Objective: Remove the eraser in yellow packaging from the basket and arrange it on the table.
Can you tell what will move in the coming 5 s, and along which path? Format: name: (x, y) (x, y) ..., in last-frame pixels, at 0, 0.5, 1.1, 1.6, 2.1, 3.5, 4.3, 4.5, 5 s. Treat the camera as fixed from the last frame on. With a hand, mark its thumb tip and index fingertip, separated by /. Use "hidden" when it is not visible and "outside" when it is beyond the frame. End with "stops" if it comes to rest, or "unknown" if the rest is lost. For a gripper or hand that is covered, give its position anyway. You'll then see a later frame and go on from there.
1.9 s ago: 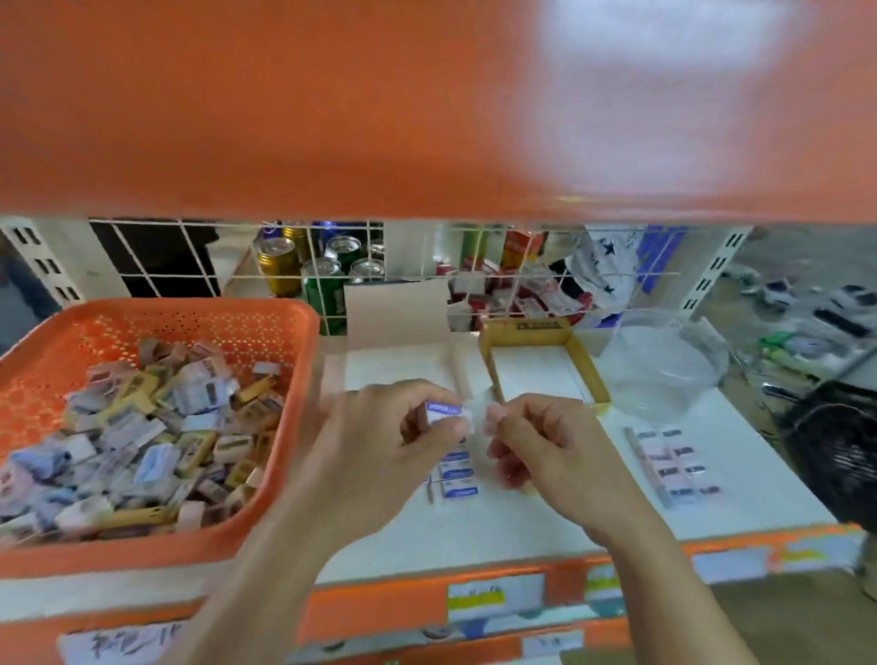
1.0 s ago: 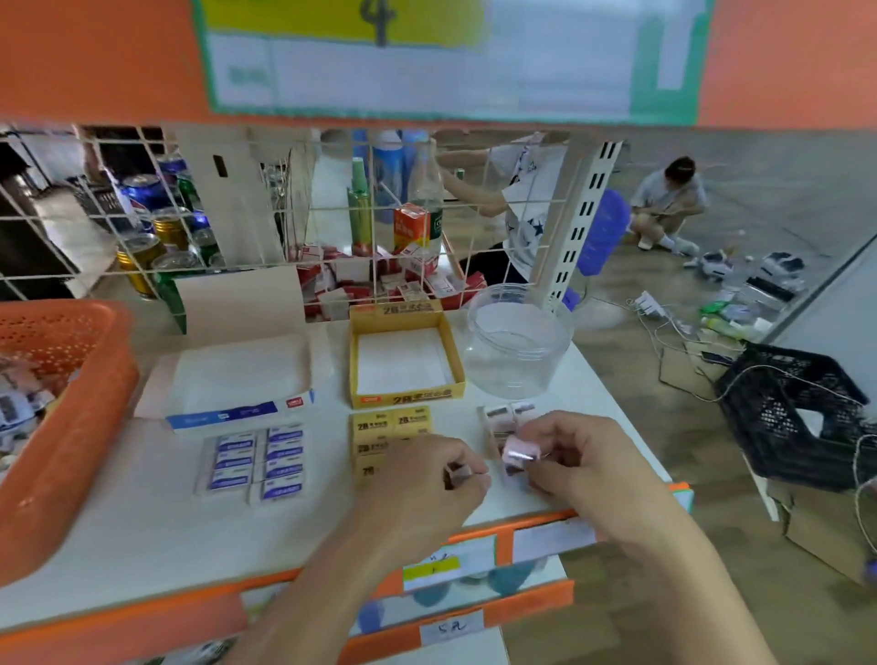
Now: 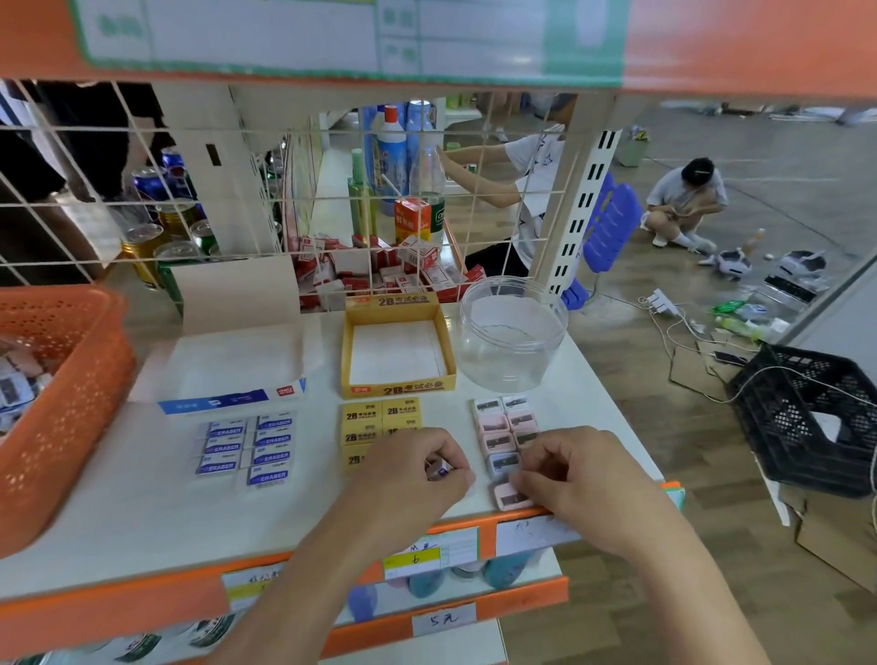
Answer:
blue and white eraser: (438, 468) (338, 463) (188, 496) (186, 490) (210, 490) hidden hidden hidden (215, 483)
left hand: (478, 467)/(471, 474) (336, 468)/(350, 451) (195, 490)/(183, 493) (188, 491)/(190, 478) (202, 493)/(187, 471) outside outside outside outside
right hand: (509, 471)/(525, 487) (394, 452)/(399, 460) (249, 467)/(253, 475) (251, 453)/(250, 466) (243, 469)/(248, 428) outside outside outside outside

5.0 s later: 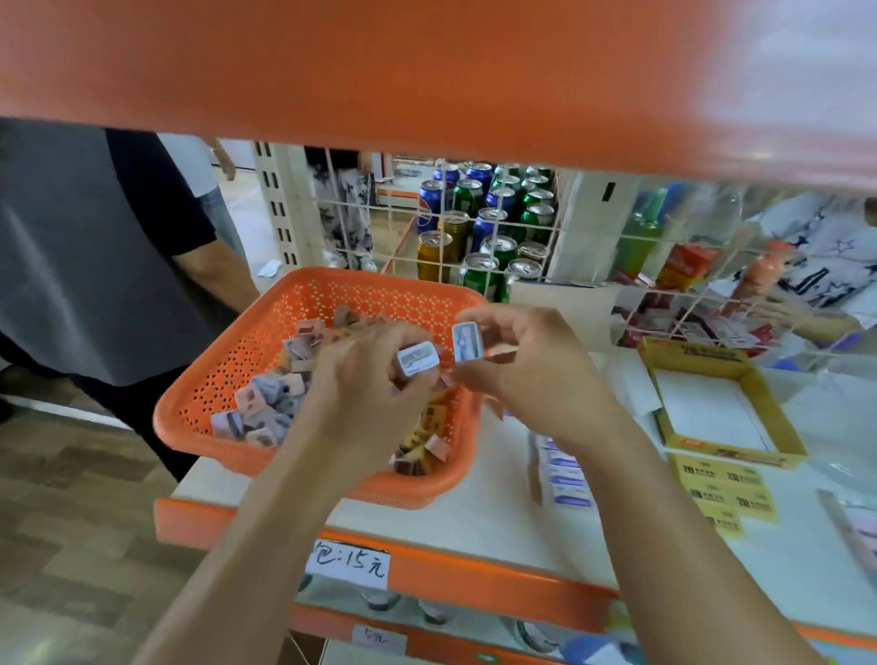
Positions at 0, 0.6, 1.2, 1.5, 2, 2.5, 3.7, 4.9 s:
blue pencil sharpener: (467, 341) outside outside outside stops
pale blue pencil sharpener: (418, 358) (816, 512) outside outside outside outside outside hidden
left hand: (430, 356)/(435, 344) (837, 517)/(853, 509) outside outside outside outside outside (374, 425)/(365, 394)
right hand: (444, 370)/(445, 320) (872, 563)/(860, 510) outside outside outside outside outside (411, 400)/(412, 395)

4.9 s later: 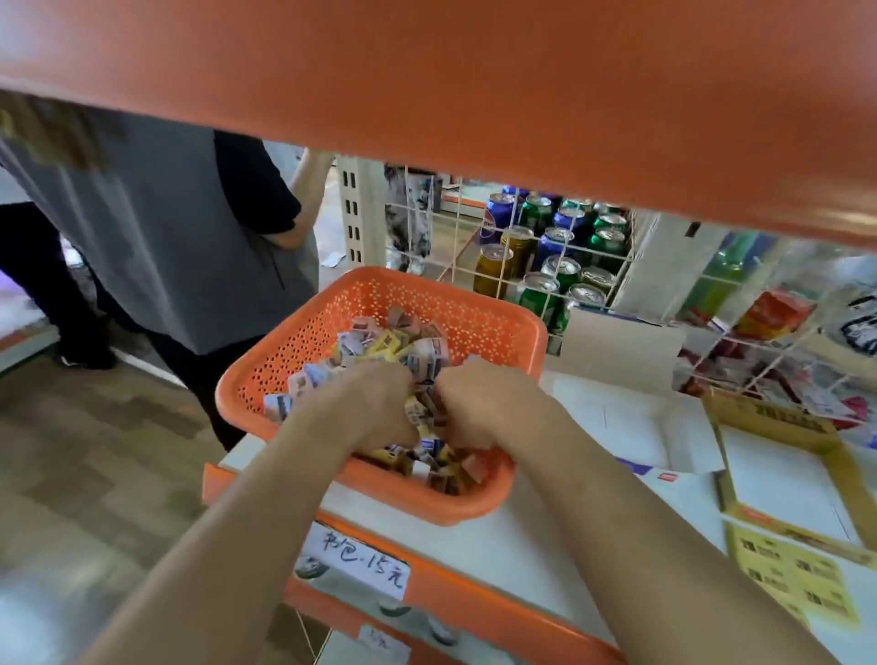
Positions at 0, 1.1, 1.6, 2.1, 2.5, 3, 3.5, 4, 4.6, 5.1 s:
eraser in yellow packaging: hidden (791, 475) outside outside (855, 606) (854, 639) (832, 636) (828, 630) (843, 635) (843, 635)
white pencil sharpener: hidden (805, 504) outside outside stops
left hand: (410, 431)/(405, 399) (838, 507)/(830, 488) outside outside outside outside/(872, 607) (821, 630)/(800, 530) (812, 626)/(795, 536) (556, 429)/(554, 387) (384, 397)/(387, 368)
right hand: (450, 412)/(452, 408) (776, 511)/(803, 519) outside outside outside outside/(855, 628) (856, 653)/(857, 615) (853, 647)/(844, 581) (610, 452)/(595, 410) (436, 398)/(450, 398)

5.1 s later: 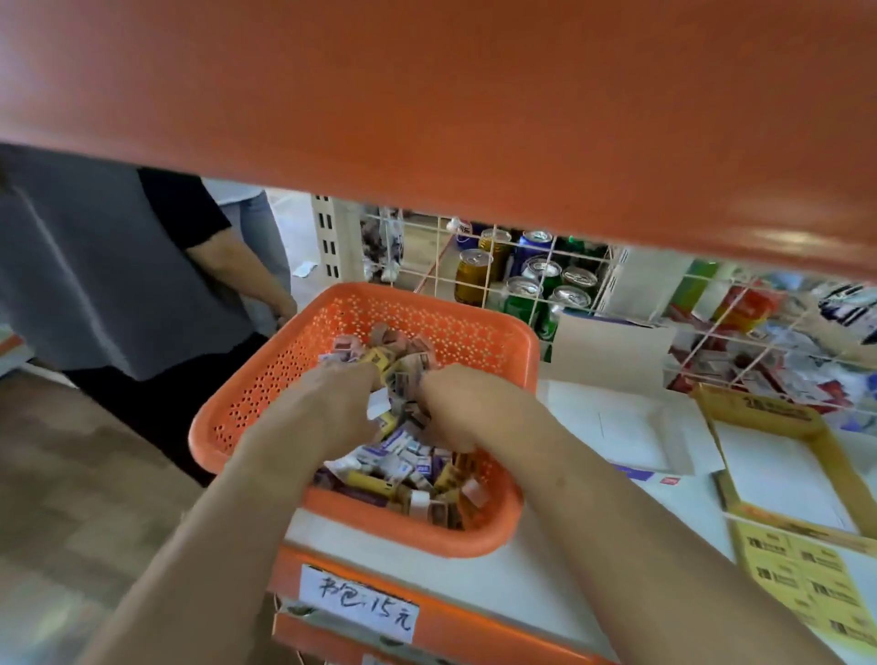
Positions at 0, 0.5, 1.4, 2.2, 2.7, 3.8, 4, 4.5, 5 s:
blue and white eraser: (378, 403) (387, 410) (586, 449) (601, 591) (589, 604) (626, 587) stops
blue and white eraser: hidden hidden (648, 454) (693, 617) (685, 606) stops
left hand: (372, 422)/(373, 389) (378, 432)/(401, 386) (585, 457)/(612, 443) (630, 614)/(629, 582) (617, 603)/(648, 578) (640, 592)/(630, 547) (645, 598)/(635, 532) (679, 574)/(661, 496) (375, 424)/(389, 422)
right hand: (428, 417)/(443, 418) (424, 431)/(423, 421) (655, 466)/(655, 453) (696, 636)/(713, 624) (684, 614)/(700, 606) (672, 602)/(668, 538) (666, 599)/(661, 528) (684, 546)/(682, 494) (465, 412)/(464, 400)

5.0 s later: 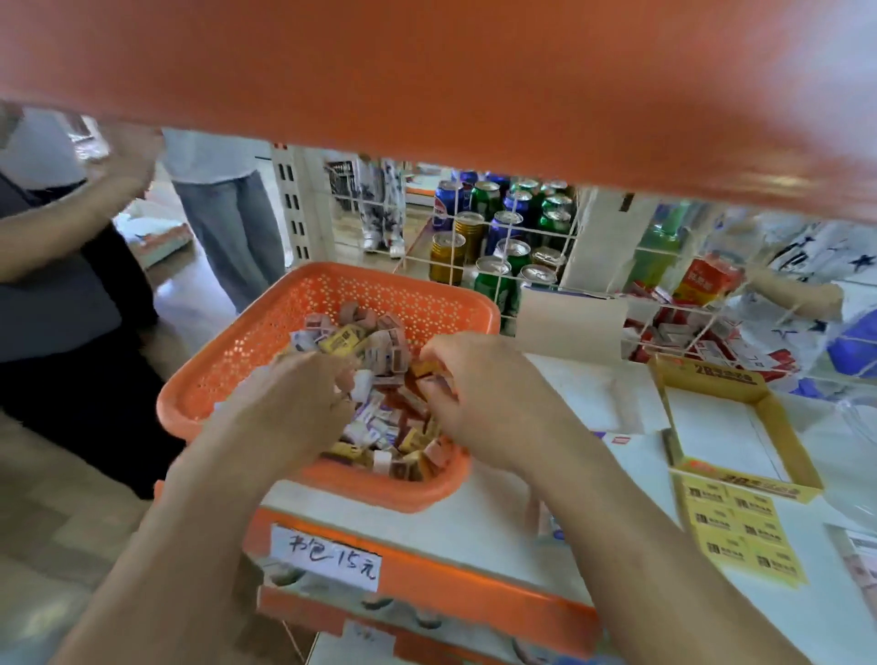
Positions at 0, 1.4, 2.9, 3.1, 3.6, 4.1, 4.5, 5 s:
blue and white eraser: hidden (352, 335) (568, 563) (561, 556) (566, 555) stops
left hand: (339, 393)/(352, 391) (364, 336)/(368, 323) (583, 587)/(578, 559) (577, 568)/(561, 539) (579, 566)/(564, 537) (627, 480)/(615, 433) (377, 388)/(385, 373) (332, 417)/(341, 394)
right hand: (421, 377)/(422, 367) (406, 392)/(399, 386) (620, 572)/(648, 583) (619, 574)/(657, 573) (615, 574)/(644, 564) (610, 473)/(630, 465) (477, 383)/(474, 372) (394, 403)/(400, 411)

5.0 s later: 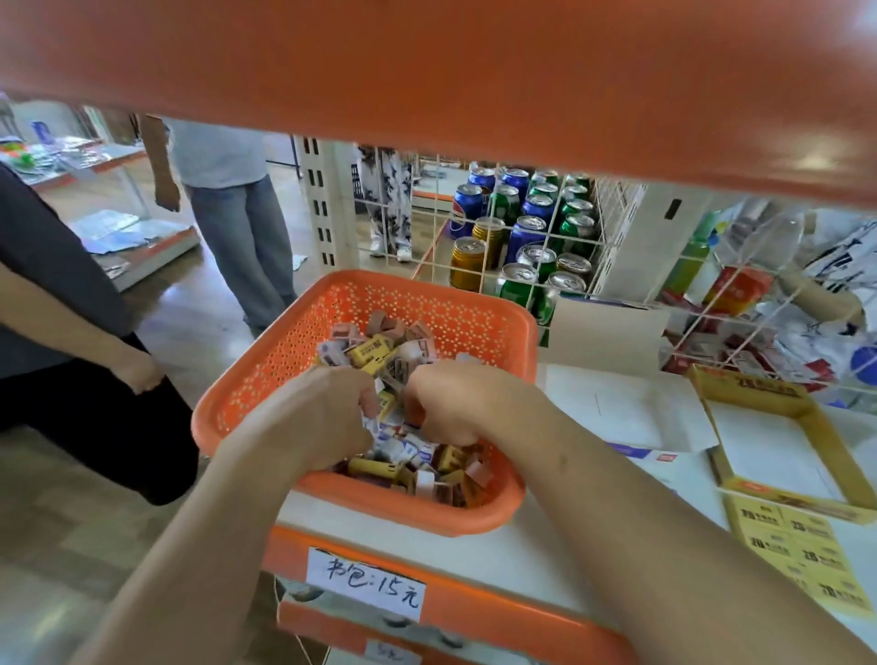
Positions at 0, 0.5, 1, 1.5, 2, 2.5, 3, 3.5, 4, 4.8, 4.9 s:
blue and white eraser: hidden (388, 423) (480, 382) (747, 532) (700, 646) (680, 638) (675, 632) (679, 626) (681, 629) hidden hidden
blue and white eraser: hidden hidden (533, 374) (753, 513) (753, 652) (745, 658) (730, 645) (721, 635) (752, 649) hidden hidden
left hand: (368, 432)/(378, 408) (404, 450)/(417, 425) (502, 352)/(489, 346) (668, 483)/(705, 486) (645, 600)/(642, 604) (627, 596)/(627, 586) (632, 590)/(631, 582) (646, 605)/(625, 575) (697, 502)/(671, 474) (370, 406)/(387, 393) (363, 404)/(378, 394)
right hand: (431, 417)/(438, 426) (431, 402)/(425, 398) (515, 367)/(507, 344) (705, 506)/(710, 488) (701, 653)/(717, 630) (691, 636)/(725, 623) (679, 630)/(707, 616) (675, 629)/(700, 608) (658, 484)/(660, 466) (449, 404)/(442, 403) (451, 406)/(443, 398)

